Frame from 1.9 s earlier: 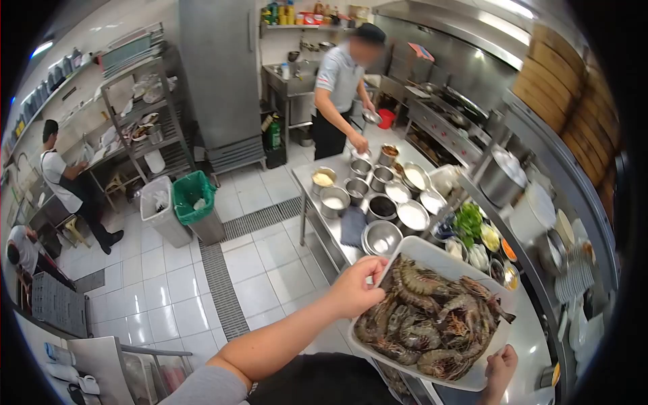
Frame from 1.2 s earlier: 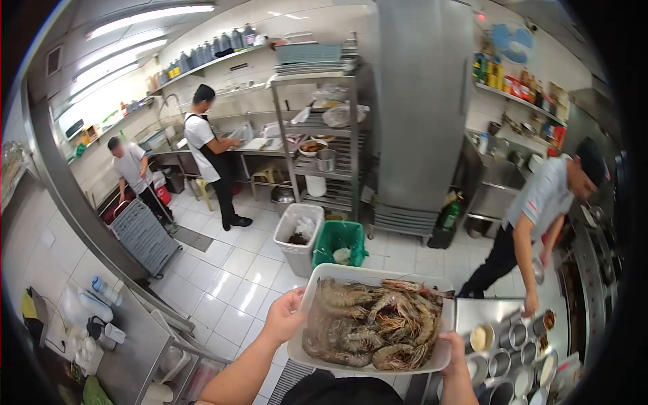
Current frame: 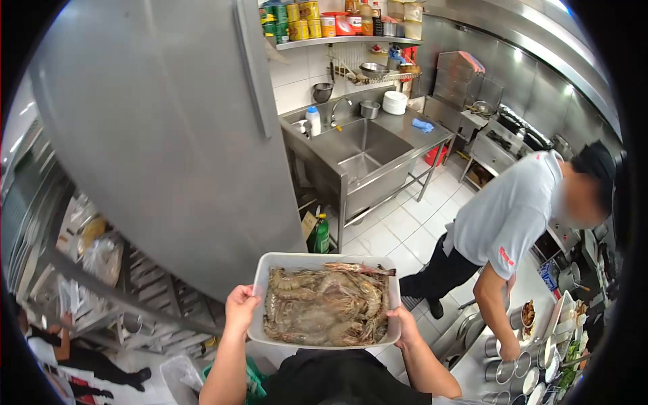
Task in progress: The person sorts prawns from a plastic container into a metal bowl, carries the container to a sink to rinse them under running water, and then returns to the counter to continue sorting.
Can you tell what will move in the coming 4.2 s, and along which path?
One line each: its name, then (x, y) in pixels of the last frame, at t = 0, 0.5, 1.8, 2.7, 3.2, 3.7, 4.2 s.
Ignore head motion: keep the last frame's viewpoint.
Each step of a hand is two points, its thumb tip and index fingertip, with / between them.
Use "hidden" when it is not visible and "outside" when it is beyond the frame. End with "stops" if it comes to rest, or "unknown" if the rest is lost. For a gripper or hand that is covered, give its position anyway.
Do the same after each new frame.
white plastic container of prawns: (324, 301) (431, 248) (390, 155) (344, 174) (337, 171) (336, 176) (345, 183)
left hand: (259, 296)/(253, 293) (401, 215)/(396, 212) (354, 128)/(350, 130) (341, 161)/(339, 164) stops
right hand: (388, 312)/(382, 292) (470, 277)/(462, 268) (425, 150)/(417, 150) (366, 159)/(362, 160) (354, 155)/(351, 158) (358, 162)/(354, 164) (369, 166)/(365, 167)

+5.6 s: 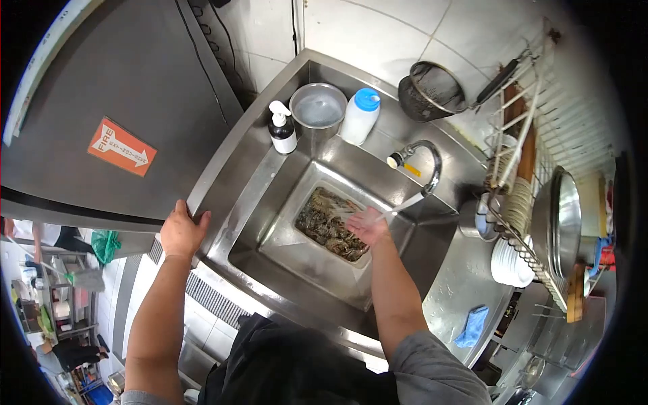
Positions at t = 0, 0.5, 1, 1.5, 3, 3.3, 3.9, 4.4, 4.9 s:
left hand: (207, 214)/(186, 215) (204, 217)/(186, 210) (204, 218)/(188, 207) stops
right hand: (370, 207)/(359, 210) (366, 311)/(368, 310) (363, 340)/(368, 340) (363, 341)/(369, 337) (362, 342)/(367, 339) (362, 342)/(368, 337) (373, 285)/(381, 284) (373, 256)/(378, 255) (383, 260)/(389, 257)

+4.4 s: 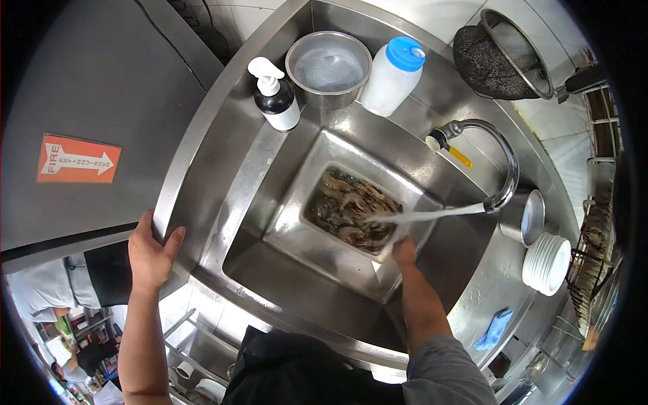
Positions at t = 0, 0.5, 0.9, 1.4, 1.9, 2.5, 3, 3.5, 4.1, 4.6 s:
white plastic container of prawns: (353, 211) (362, 221) (358, 208) (356, 210) (346, 211) (349, 209) (353, 212) (359, 214) (353, 214) (358, 218)
left hand: (180, 229)/(163, 220) (179, 230)/(161, 222) (179, 228)/(162, 224) (179, 229)/(162, 221) (179, 228)/(160, 221) (178, 227)/(159, 219) (177, 227)/(160, 218) (177, 226)/(158, 219) (177, 225)/(158, 216) (322, 211)/(310, 192)
right hand: (395, 242)/(400, 241) (406, 249)/(413, 245) (398, 231)/(404, 232) (398, 236)/(401, 236) (390, 243)/(395, 243) (393, 239)/(397, 240) (395, 238)/(399, 238) (400, 233)/(403, 233) (393, 238)/(398, 239) (395, 245)/(400, 246)

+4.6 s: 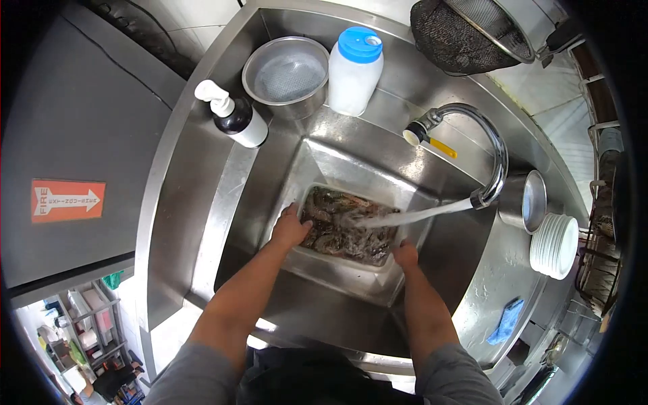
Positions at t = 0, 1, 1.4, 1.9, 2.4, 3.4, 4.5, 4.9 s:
white plastic container of prawns: (347, 225) (356, 262) (366, 292) (376, 300) (374, 296) (377, 306) (377, 310) (378, 313)
left hand: (309, 222)/(295, 204) (296, 255)/(295, 245) (299, 284)/(294, 275) (305, 292)/(300, 280) (302, 290)/(295, 282) (312, 289)/(305, 284) stops
right hand: (393, 247)/(399, 246) (407, 281)/(406, 281) (425, 309)/(427, 310) (442, 317)/(444, 320) (448, 316)/(450, 316) (450, 341)/(454, 345) (448, 350)/(453, 353) (445, 360)/(451, 364)

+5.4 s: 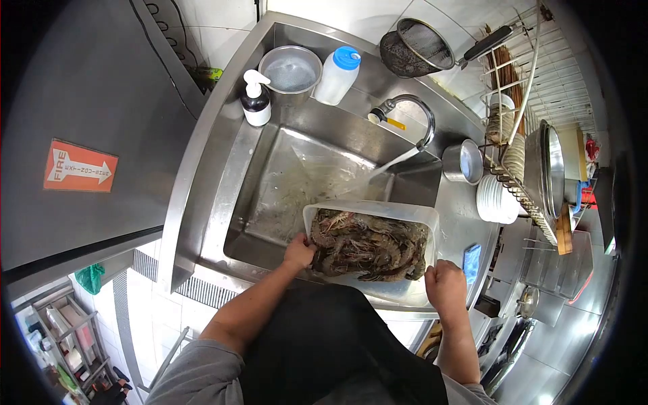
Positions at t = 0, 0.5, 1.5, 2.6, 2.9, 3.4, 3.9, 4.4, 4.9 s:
white plastic container of prawns: (371, 249) (385, 255) (348, 178) (321, 190) (337, 193) (345, 195) (344, 195) (330, 212) (320, 211)
left hand: (314, 246)/(307, 244) (325, 245)/(319, 242) (292, 167)/(285, 168) (259, 215)/(253, 216) (276, 218)/(270, 217) (282, 210)/(275, 210) (283, 202)/(275, 202) (285, 217)/(279, 210) (265, 219)/(258, 215)
right hand: (432, 270)/(436, 275) (442, 274)/(446, 279) (409, 190)/(409, 197) (377, 175)/(377, 175) (393, 173)/(393, 176) (403, 181)/(407, 184) (404, 189)/(409, 195) (379, 213)/(381, 207) (366, 214)/(372, 212)

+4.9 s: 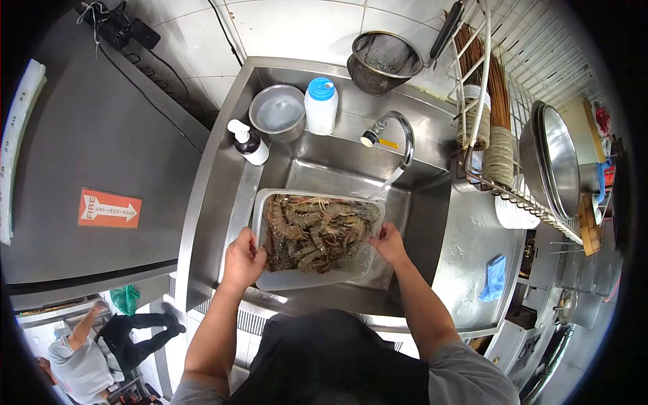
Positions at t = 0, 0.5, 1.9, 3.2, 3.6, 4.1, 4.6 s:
white plastic container of prawns: (318, 239) (335, 255) (342, 271) (328, 262) (298, 270) (271, 301) (263, 304)
left hand: (260, 249)/(252, 246) (282, 257)/(277, 255) (284, 284)/(278, 282) (268, 251)/(268, 241) (235, 282)/(238, 273) (218, 330)/(216, 318) (227, 353)/(219, 341)
right hand: (373, 237)/(380, 235) (382, 267)/(386, 263) (391, 291)/(390, 285) (393, 252)/(390, 249) (365, 228)/(369, 230) (322, 235)/(323, 228) (364, 178)/(378, 148)

